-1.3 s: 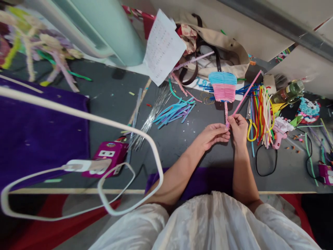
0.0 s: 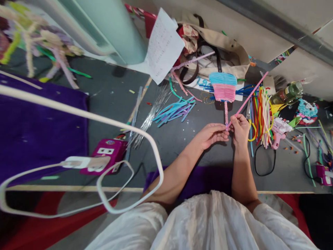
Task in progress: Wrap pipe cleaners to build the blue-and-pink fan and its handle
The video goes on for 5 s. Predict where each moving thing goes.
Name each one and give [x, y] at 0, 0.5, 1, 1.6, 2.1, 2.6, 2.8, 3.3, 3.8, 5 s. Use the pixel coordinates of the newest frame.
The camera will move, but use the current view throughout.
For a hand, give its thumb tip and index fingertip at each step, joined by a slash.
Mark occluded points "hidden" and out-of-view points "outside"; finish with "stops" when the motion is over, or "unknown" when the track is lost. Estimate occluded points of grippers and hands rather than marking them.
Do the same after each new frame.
blue-and-pink pipe cleaner fan: [224, 88] [223, 88] [223, 88] [222, 87] [220, 85] [216, 85] [216, 86] [214, 90] stops
pink pipe cleaner: [249, 97] [250, 96] [245, 101] [234, 102] [230, 107] [228, 111] [226, 114] [224, 113] [223, 113] [265, 93]
right hand: [232, 116]/[233, 120] [231, 117]/[232, 120] [231, 116]/[233, 121] [225, 117]/[226, 123] [233, 121]/[233, 124] [229, 126]/[228, 125] [227, 126]/[228, 127] [223, 126]/[228, 129] [221, 123]/[227, 129] [232, 127]/[230, 127]

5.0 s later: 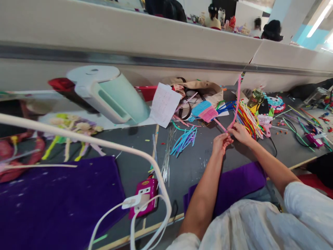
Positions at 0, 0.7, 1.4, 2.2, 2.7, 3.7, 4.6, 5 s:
blue-and-pink pipe cleaner fan: [206, 112] [206, 111] [207, 112] [204, 114] [203, 104] [188, 85] [168, 94] [198, 103]
pink pipe cleaner: [238, 99] [243, 125] [228, 133] [247, 128] [248, 131] [257, 121] [254, 131] [229, 125]
left hand: [229, 134]/[229, 134] [227, 133]/[227, 133] [226, 131]/[227, 133] [224, 127]/[222, 128] [225, 120]/[222, 120] [227, 113]/[225, 117] [224, 117]/[223, 121] [230, 120]/[227, 122]
right hand: [229, 129]/[228, 130] [229, 129]/[228, 132] [229, 132]/[225, 132] [229, 130]/[225, 131] [229, 124]/[225, 124] [231, 118]/[230, 122] [229, 126]/[226, 129] [231, 122]/[229, 126]

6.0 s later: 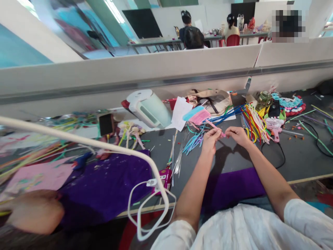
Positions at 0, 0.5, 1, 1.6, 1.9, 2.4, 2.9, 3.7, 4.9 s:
blue-and-pink pipe cleaner fan: [197, 115] [183, 128] [191, 114] [180, 132] [185, 121] [190, 130] [189, 120] [184, 124] [193, 122]
pink pipe cleaner: [224, 135] [243, 149] [225, 135] [244, 149] [225, 135] [226, 134] [226, 136] [247, 148] [228, 137]
right hand: [227, 133]/[226, 136] [224, 134]/[221, 135] [230, 132]/[227, 135] [225, 137]/[222, 139] [229, 134]/[228, 136] [225, 135]/[223, 138] [229, 134]/[227, 137] [227, 139]/[225, 142] [231, 137]/[229, 140]

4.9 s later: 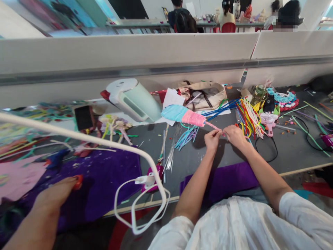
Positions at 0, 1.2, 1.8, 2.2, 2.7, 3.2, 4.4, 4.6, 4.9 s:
blue-and-pink pipe cleaner fan: [185, 116] [183, 120] [186, 124] [184, 120] [191, 127] [183, 121] [193, 122] [195, 125] [194, 137]
pink pipe cleaner: [223, 133] [222, 132] [224, 132] [222, 133] [224, 133] [221, 133] [227, 141] [228, 138] [227, 133]
right hand: [225, 133]/[224, 135] [223, 133]/[222, 135] [223, 132]/[223, 133] [222, 134]/[222, 137] [223, 131]/[224, 134] [222, 134]/[222, 137] [227, 137]/[227, 142] [227, 135]/[226, 138] [227, 133]/[226, 133]

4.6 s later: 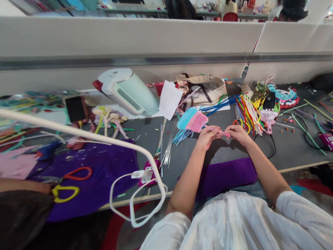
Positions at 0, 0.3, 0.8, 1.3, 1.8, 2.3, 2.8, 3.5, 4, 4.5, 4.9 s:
blue-and-pink pipe cleaner fan: [193, 120] [192, 133] [188, 144] [212, 169] [211, 169] [211, 168] [212, 169] [216, 168] stops
left hand: [219, 130]/[218, 129] [218, 128]/[217, 128] [223, 130]/[222, 126] [227, 130]/[227, 131] [224, 128]/[224, 128] [223, 127]/[222, 128] [231, 132]/[229, 133] [226, 128]/[225, 131] [227, 129]/[227, 132] [232, 134]/[231, 136] [224, 128]/[224, 130]
right hand: [226, 131]/[225, 135] [226, 129]/[224, 129] [230, 124]/[229, 124] [226, 124]/[224, 124] [223, 124]/[222, 125] [227, 127]/[226, 129] [224, 126]/[227, 128] [226, 127]/[227, 129] [228, 129]/[229, 130] [227, 128]/[228, 131] [225, 128]/[226, 130]

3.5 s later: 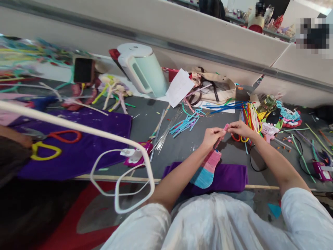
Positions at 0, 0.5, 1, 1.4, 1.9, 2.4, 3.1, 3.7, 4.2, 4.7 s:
left hand: [227, 132]/[226, 134] [228, 133]/[226, 136] [232, 139]/[230, 140] [225, 131]/[224, 133] [226, 131]/[225, 133] [225, 133]/[224, 134] [232, 139]/[231, 140] [224, 133]/[225, 134] [233, 139]/[231, 141] [224, 131]/[225, 132]

